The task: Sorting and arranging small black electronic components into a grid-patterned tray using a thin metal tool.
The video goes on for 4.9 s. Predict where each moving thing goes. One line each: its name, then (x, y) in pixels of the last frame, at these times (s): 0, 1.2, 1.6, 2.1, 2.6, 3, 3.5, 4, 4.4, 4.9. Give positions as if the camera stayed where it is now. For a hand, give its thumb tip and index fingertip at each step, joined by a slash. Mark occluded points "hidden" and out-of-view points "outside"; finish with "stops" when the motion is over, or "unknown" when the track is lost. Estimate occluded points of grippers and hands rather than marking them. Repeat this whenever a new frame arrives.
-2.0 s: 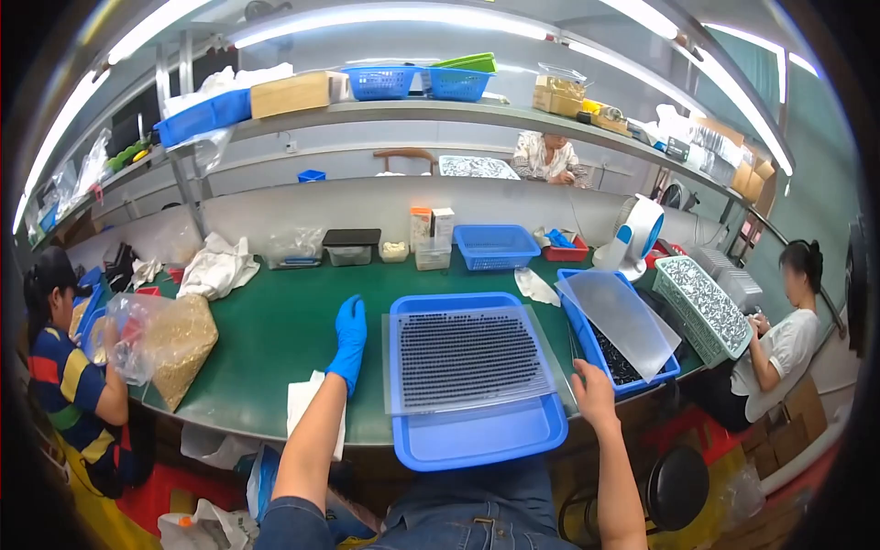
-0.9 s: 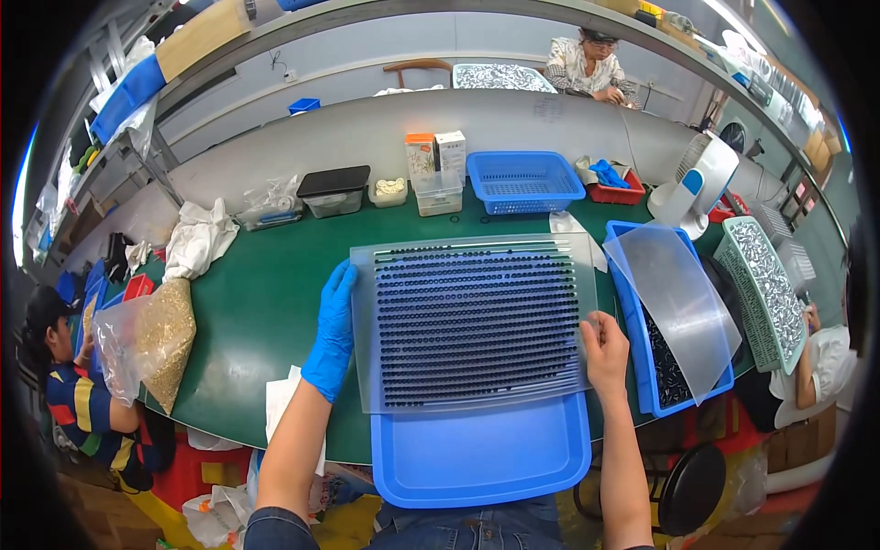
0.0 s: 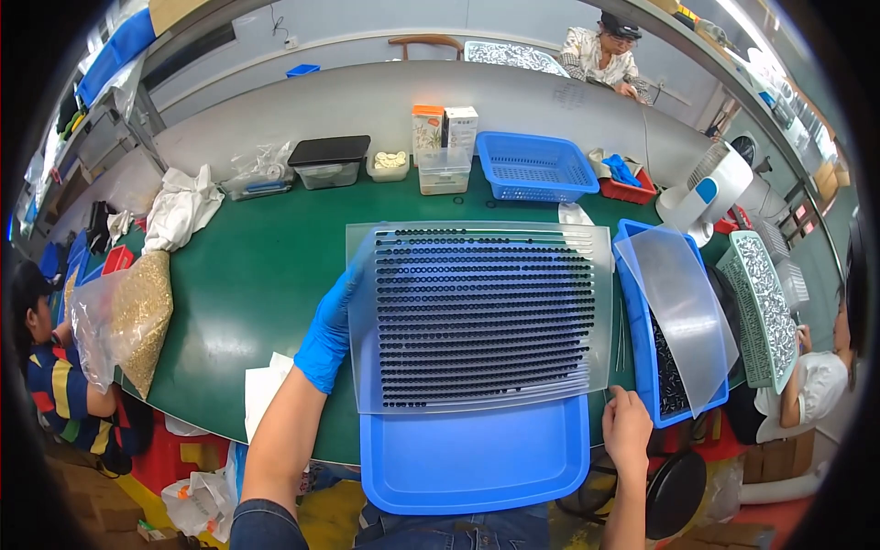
translucent grooved tray of black components: (483, 318) (485, 312) (485, 299) (482, 301) (475, 300) (468, 296) (466, 296) (473, 299) (477, 297) (479, 295)
thin metal rod: hidden hidden hidden (636, 338) (546, 396) (539, 384) (558, 378) (563, 388) (491, 387) (426, 389)
left hand: (358, 262)/(385, 236) (353, 250)/(380, 222) (364, 293)/(372, 234) (368, 297)/(372, 236) (358, 300)/(360, 236) (353, 301)/(351, 233) (349, 302)/(346, 235) (359, 298)/(353, 237) (366, 297)/(367, 238) (367, 298)/(372, 237)
right hand: (611, 409)/(615, 390) (622, 302)/(602, 307) (620, 298)/(601, 300) (647, 307)/(636, 287) (530, 388)/(531, 368) (515, 390)/(516, 376) (545, 399)/(538, 368) (555, 381)/(528, 371) (474, 387)/(465, 402) (423, 396)/(408, 367)

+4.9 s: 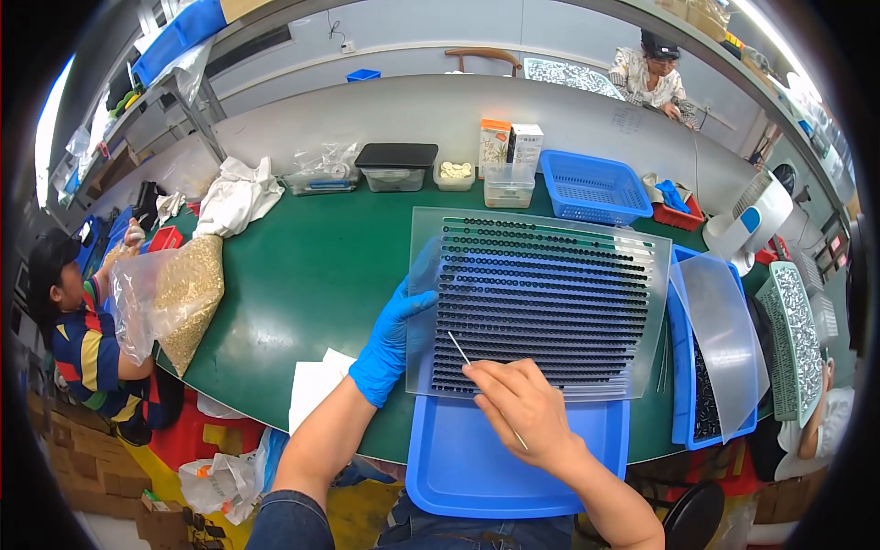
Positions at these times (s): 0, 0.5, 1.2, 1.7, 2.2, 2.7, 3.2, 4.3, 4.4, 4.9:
translucent grooved tray of black components: (540, 305) (541, 306) (537, 314) (534, 312) (528, 312) (522, 309) hidden (521, 309) stops
thin metal rod: (487, 390) (486, 386) hidden hidden (623, 390) (614, 385) (615, 381) (614, 392) (614, 393) (612, 401)
left hand: (437, 298)/(443, 240) (440, 298)/(448, 240) (431, 298)/(439, 245) (427, 294)/(425, 237) (419, 295)/(417, 234) (410, 300)/(404, 235) unknown
right hand: (482, 397)/(472, 368) (483, 392)/(472, 358) (658, 316)/(652, 301) (655, 323)/(651, 304) (621, 383)/(623, 375) (607, 392)/(611, 378) (609, 388)/(611, 372) (607, 391)/(606, 385) (609, 391)/(606, 385) (604, 396)/(603, 395)

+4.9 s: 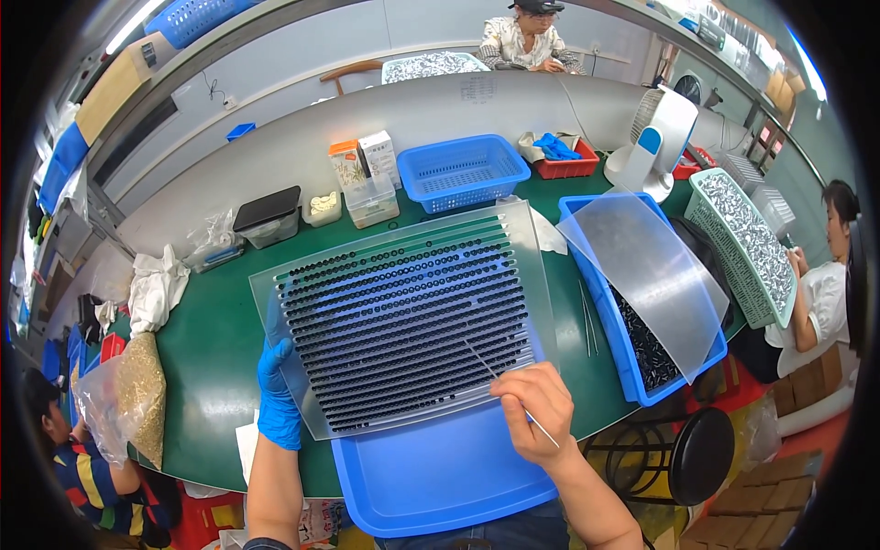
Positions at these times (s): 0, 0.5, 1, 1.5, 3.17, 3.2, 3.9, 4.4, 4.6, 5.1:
translucent grooved tray of black components: (407, 323) (406, 323) (406, 323) (408, 322) (412, 322) (410, 325) (424, 316) stops
thin metal rod: (512, 393) (513, 398) (513, 382) (513, 383) (575, 361) (583, 355) hidden hidden hidden hidden
left hand: (287, 346)/(283, 285) (289, 343)/(284, 284) (289, 345)/(283, 283) (289, 344)/(284, 284) (298, 342)/(292, 282) (298, 343)/(293, 282) (232, 315)/(244, 276) (213, 326)/(214, 313) (212, 331)/(217, 318) (212, 330)/(213, 326)
right hand: (500, 391)/(499, 390) (498, 392)/(502, 396) (503, 379)/(502, 377) (506, 380)/(503, 380) (560, 354)/(552, 346) (569, 345)/(559, 332) (565, 292)/(546, 297) stops

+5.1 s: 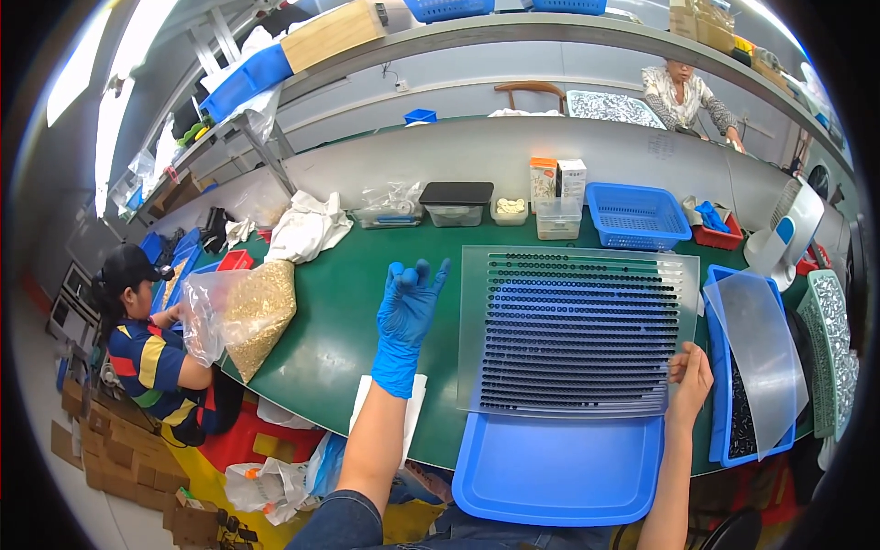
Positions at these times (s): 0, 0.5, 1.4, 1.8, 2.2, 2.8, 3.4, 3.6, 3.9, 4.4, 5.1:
translucent grooved tray of black components: (577, 333) (578, 333) (579, 333) (577, 332) (585, 336) (578, 338) (569, 341) (577, 335) (561, 342) (560, 341) (574, 342)
thin metal rod: hidden hidden hidden hidden hidden hidden hidden hidden (700, 388) (680, 415) (627, 419)
left hand: (393, 278)/(394, 276) (408, 284)/(403, 246) (411, 277)/(401, 236) (417, 275)/(406, 240) (411, 287)/(410, 255) (448, 280)/(482, 267) (467, 312)/(476, 279) (462, 308)/(469, 276) (452, 313)/(455, 278) (448, 305)/(462, 283) (476, 306)/(482, 268)
right hand: (697, 347)/(680, 345) (697, 347)/(682, 343) (698, 347)/(682, 343) (697, 346)/(682, 343) (700, 348)/(685, 344) (695, 347)/(677, 344) (683, 355)/(672, 350) (683, 358)/(675, 348) (701, 381)/(704, 355) (681, 407)/(678, 411) (631, 434)/(630, 426)

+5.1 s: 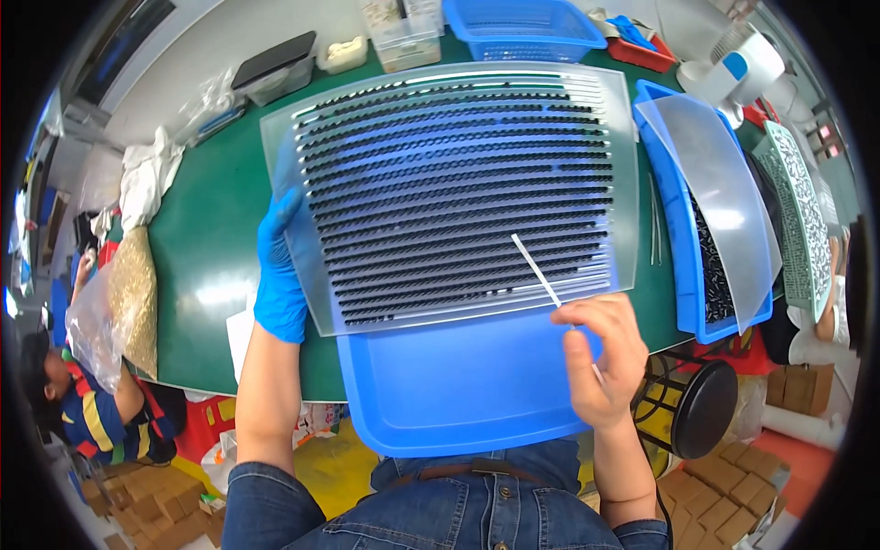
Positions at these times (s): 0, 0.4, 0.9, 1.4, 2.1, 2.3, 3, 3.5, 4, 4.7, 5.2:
translucent grooved tray of black components: (457, 195) (446, 193) (442, 191) (448, 194) (455, 199) (455, 198) (452, 193) (444, 187) (442, 185) (453, 194) (454, 197)
thin metal rod: (558, 307) (459, 326) (395, 326) (488, 298) (598, 288) (622, 286) (525, 334) (393, 332) (434, 316) (571, 298) (539, 308)
left hand: (294, 192)/(304, 136) (303, 192)/(313, 130) (307, 196)/(316, 124) (304, 194)/(313, 125) (297, 204)/(298, 132) (295, 205)/(298, 131) (299, 196)/(309, 129) (315, 196)/(318, 127) (313, 193)/(318, 128) (303, 197)/(313, 131) unknown
right hand: (569, 330)/(565, 317) (465, 358)/(458, 340) (408, 349)/(389, 329) (500, 321)/(491, 302) (605, 310)/(605, 289) (630, 305)/(629, 283) (531, 351)/(521, 329) (419, 364)/(392, 336) (456, 350)/(437, 324) (589, 319)/(576, 302) (561, 325)/(549, 310)

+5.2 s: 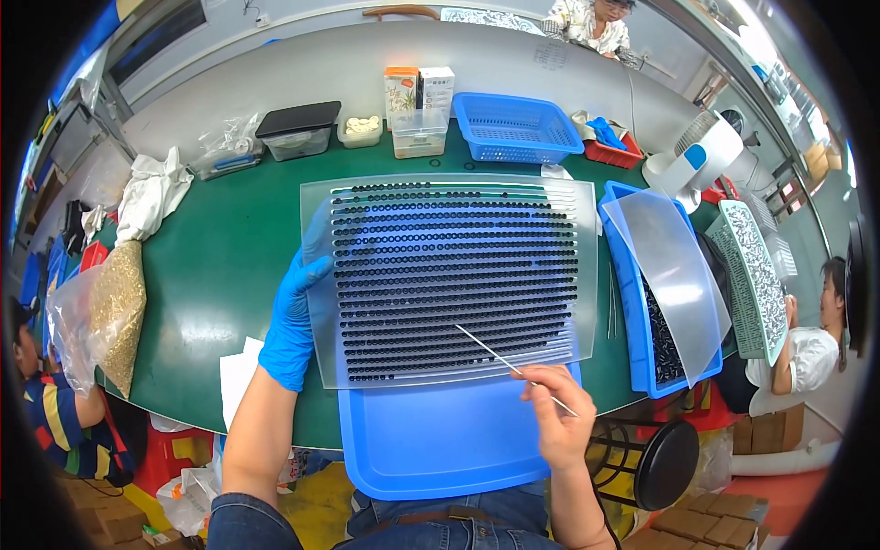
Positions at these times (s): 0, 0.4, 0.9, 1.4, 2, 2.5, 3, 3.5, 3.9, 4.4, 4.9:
thin metal rod: (517, 371) (540, 361) (607, 353) (614, 352) (559, 370) (512, 375) (484, 387) (546, 378) (576, 376) (592, 380) (594, 377)
right hand: (535, 384)/(525, 372) (556, 376)/(548, 362) (624, 366)/(617, 354) (627, 370)/(619, 358) (570, 384)/(562, 375) (528, 393)/(517, 381) (496, 404)/(491, 391) (559, 394)/(551, 381) (583, 390)/(575, 379) (592, 389)/(584, 378) (601, 392)/(592, 381)

